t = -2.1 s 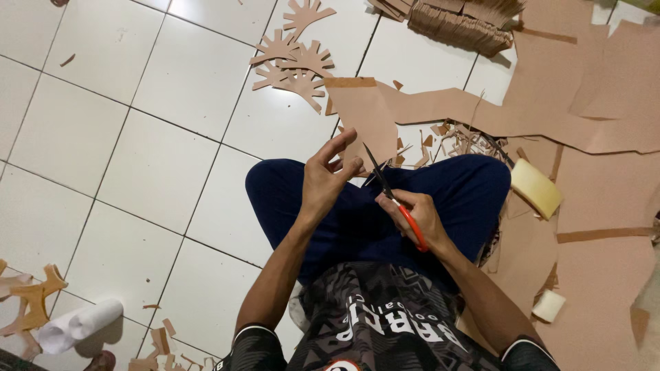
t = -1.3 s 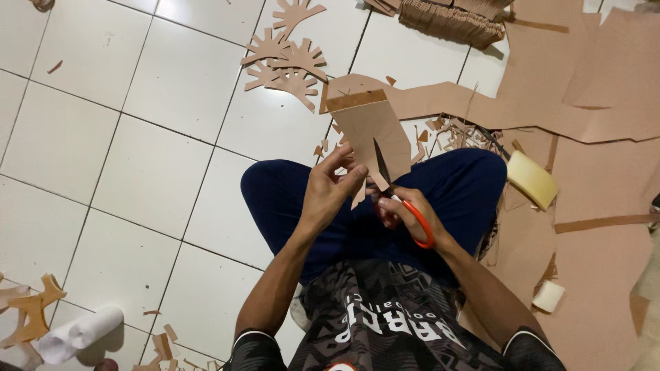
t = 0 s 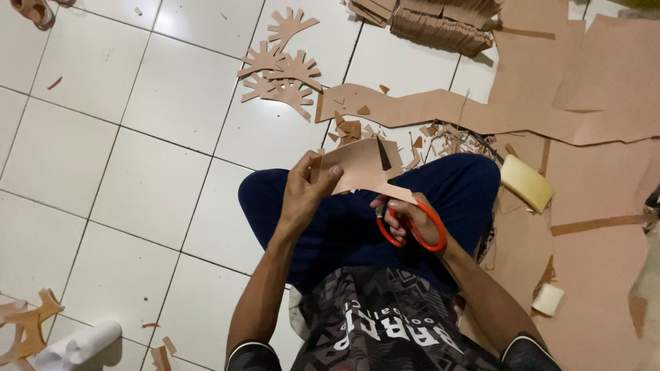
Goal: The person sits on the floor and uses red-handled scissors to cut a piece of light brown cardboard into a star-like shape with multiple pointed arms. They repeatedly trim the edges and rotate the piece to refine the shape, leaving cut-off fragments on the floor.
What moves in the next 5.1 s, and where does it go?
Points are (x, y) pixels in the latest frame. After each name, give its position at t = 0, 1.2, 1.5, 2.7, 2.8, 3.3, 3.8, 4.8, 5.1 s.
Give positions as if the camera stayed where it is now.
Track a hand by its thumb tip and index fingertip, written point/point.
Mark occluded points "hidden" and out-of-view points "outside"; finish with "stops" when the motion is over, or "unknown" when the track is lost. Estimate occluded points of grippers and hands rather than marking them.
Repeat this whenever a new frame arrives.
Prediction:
red-handled scissors: (402, 209) (401, 193) (395, 201) (389, 206) (386, 210) (383, 211) (383, 212) (390, 207) (390, 208)
star-cut light brown cardboard piece: (359, 168) (365, 165) (340, 153) (326, 122) (338, 127) (349, 136) (348, 140) (361, 155) (358, 157)
left hand: (339, 168)/(334, 167) (343, 181)/(337, 184) (308, 160)/(317, 155) (328, 147)/(320, 126) (334, 157)/(328, 132) (345, 169)/(338, 141) (343, 171)/(338, 145) (359, 180)/(358, 163) (360, 180)/(359, 164)
right hand: (393, 202)/(376, 207) (394, 187)/(387, 197) (381, 200)/(384, 214) (379, 207)/(376, 211) (374, 213)/(369, 208) (368, 215)/(365, 211) (368, 214)/(384, 228) (384, 209)/(369, 219) (381, 209)/(367, 218)

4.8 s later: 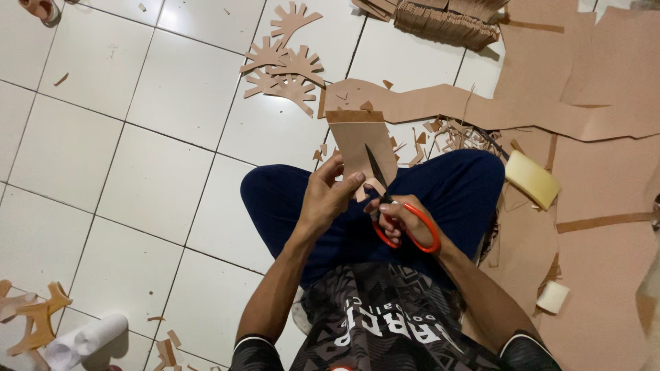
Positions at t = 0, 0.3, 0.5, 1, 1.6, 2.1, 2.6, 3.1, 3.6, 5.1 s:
red-handled scissors: (392, 203) (392, 203) (391, 204) (392, 204) (395, 202) (402, 205) (397, 198) (402, 197) (432, 160) (401, 196)
star-cut light brown cardboard piece: (363, 149) (360, 152) (363, 147) (364, 153) (360, 159) (361, 169) (368, 165) (370, 163) (400, 133) (389, 129)
left hand: (360, 175)/(360, 158) (361, 175)/(361, 159) (359, 172)/(358, 155) (363, 179)/(361, 165) (355, 167)/(346, 147) (357, 174)/(354, 164) (367, 177)/(370, 175) (366, 172)/(368, 167) (376, 165)/(366, 144) (375, 156)/(335, 108)
right hand: (386, 205)/(371, 215) (383, 204)/(369, 214) (384, 208)/(369, 204) (383, 206)/(384, 221) (389, 209)/(386, 219) (394, 198)/(379, 210) (385, 194)/(384, 200) (397, 179)/(384, 196) (403, 159)/(403, 150) (386, 194)/(393, 209)

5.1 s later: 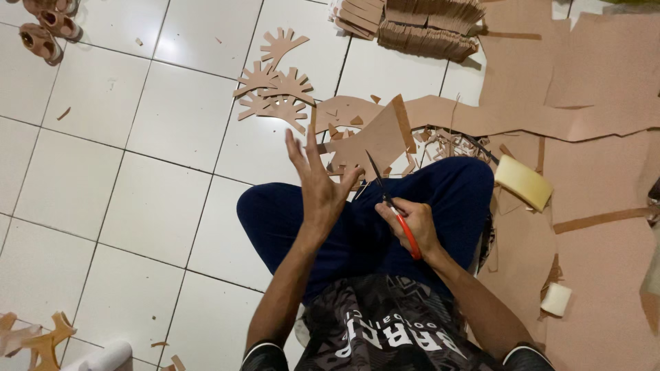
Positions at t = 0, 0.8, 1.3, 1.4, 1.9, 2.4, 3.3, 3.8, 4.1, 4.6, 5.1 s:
red-handled scissors: (392, 206) (395, 214) (391, 210) (392, 209) (396, 210) (395, 211) (388, 212) (388, 218) (389, 216) (397, 213) (422, 179)
star-cut light brown cardboard piece: (373, 142) (387, 163) (377, 160) (374, 160) (362, 171) (368, 175) (347, 177) (346, 184) (356, 202) (356, 210) (374, 176)
left hand: (362, 169)/(320, 126) (364, 173)/(368, 152) (362, 169)/(362, 161) (362, 169)/(362, 161) (359, 173)/(346, 178) (365, 182)/(357, 168) (347, 172)/(348, 175) (347, 179)/(346, 176) (362, 201)/(355, 195) (365, 210)/(361, 204) (371, 190)/(367, 178)
right hand: (377, 205)/(385, 219) (385, 216)/(372, 220) (389, 214)/(375, 219) (386, 211)/(375, 218) (388, 210)/(388, 225) (393, 198)/(385, 213) (373, 214)/(375, 218) (375, 219)/(379, 226) (378, 220)/(379, 228) (386, 215)/(389, 231) (396, 182)/(400, 181)

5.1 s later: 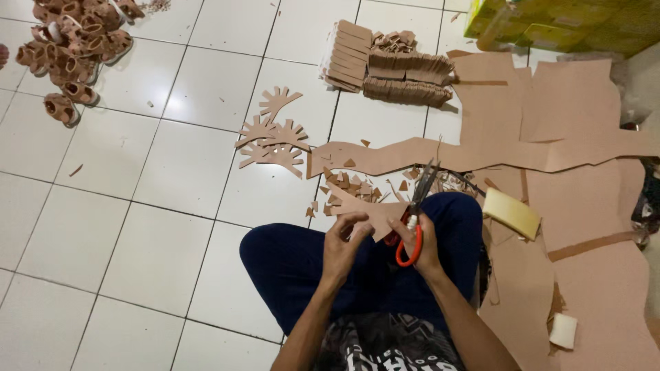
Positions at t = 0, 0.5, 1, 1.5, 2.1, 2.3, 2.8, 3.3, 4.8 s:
red-handled scissors: (415, 213) (385, 259) (373, 245) (375, 243) (380, 246) stops
star-cut light brown cardboard piece: (369, 213) (332, 187) (338, 191) (341, 191) (348, 211) (349, 213) (345, 218) (357, 218) (362, 224)
left hand: (367, 227)/(362, 216) (329, 201)/(319, 185) (340, 208)/(327, 189) (341, 209)/(329, 191) (342, 218)/(303, 188) (342, 221)/(311, 190) (339, 224)/(328, 204) (346, 216)/(342, 202) (351, 223)/(345, 228)
right hand: (390, 218)/(394, 217) (377, 260)/(372, 264) (362, 247)/(356, 240) (360, 244)/(368, 259) (367, 250)/(357, 245) (370, 252)/(358, 249) (373, 251)/(359, 259) (373, 255)/(366, 260) (373, 242)/(369, 256)

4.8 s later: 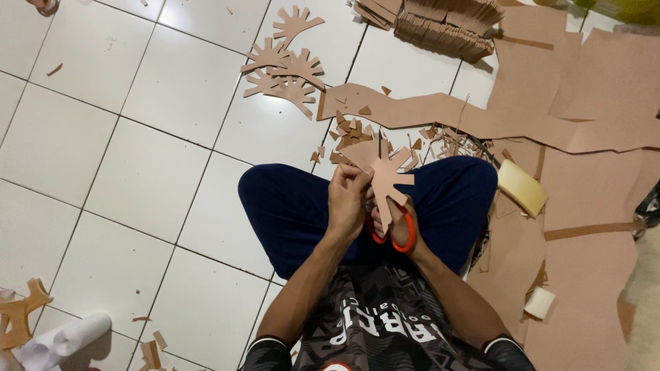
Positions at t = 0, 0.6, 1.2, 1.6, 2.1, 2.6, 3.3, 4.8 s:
red-handled scissors: (389, 204) (424, 167) (385, 204) (385, 199) (388, 203) (392, 201) (392, 199) (386, 210)
star-cut light brown cardboard piece: (378, 173) (372, 154) (337, 130) (346, 139) (349, 141) (358, 165) (357, 173) (386, 187)
left hand: (367, 170)/(360, 175) (356, 164)/(353, 146) (343, 147)/(332, 130) (356, 157)/(346, 137) (357, 158)/(326, 128) (358, 167)/(325, 131) (354, 177)/(349, 158) (372, 170)/(363, 149)
right hand: (384, 194)/(377, 208) (396, 169)/(395, 163) (377, 204)/(368, 209) (371, 199)/(365, 193) (373, 201)/(376, 213) (379, 202)/(378, 215) (383, 200)/(385, 218) (375, 202)/(370, 207)

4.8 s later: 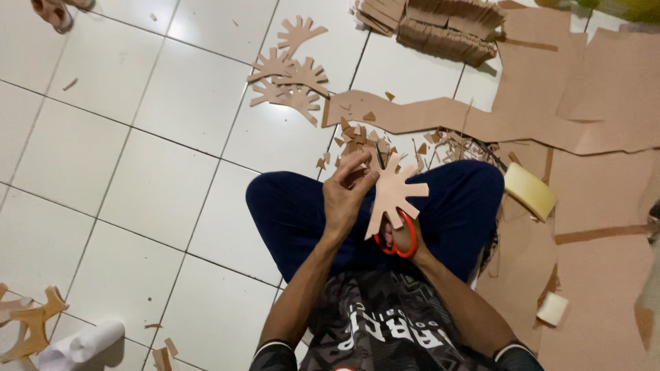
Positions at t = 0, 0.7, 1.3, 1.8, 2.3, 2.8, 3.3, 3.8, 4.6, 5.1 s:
red-handled scissors: (392, 214) (404, 202) (427, 187) (415, 171) (400, 192) (397, 183) (397, 193) (397, 199) (389, 200) (380, 195)
star-cut light brown cardboard piece: (392, 191) (307, 63) stops
long wavy cardboard strip: (491, 126) (491, 126) (507, 108) (480, 115) (479, 119) (472, 137) (467, 139) (459, 141) stops
left hand: (377, 175)/(368, 154) (364, 131)/(362, 130) (406, 68)/(409, 80) (393, 107)/(389, 106) (372, 122)/(378, 120) (368, 141)/(370, 142) (365, 147)/(367, 149) (350, 151)/(352, 147) (348, 165)/(348, 162) (337, 168)/(339, 163)
right hand: (381, 207)/(376, 211) (398, 193)/(386, 206) (420, 179)/(409, 192) (408, 163)/(395, 175) (397, 183)/(378, 187) (388, 174)/(374, 176) (387, 189)/(386, 205) (389, 197)/(376, 202) (379, 198)/(370, 206) (378, 190)/(355, 195)

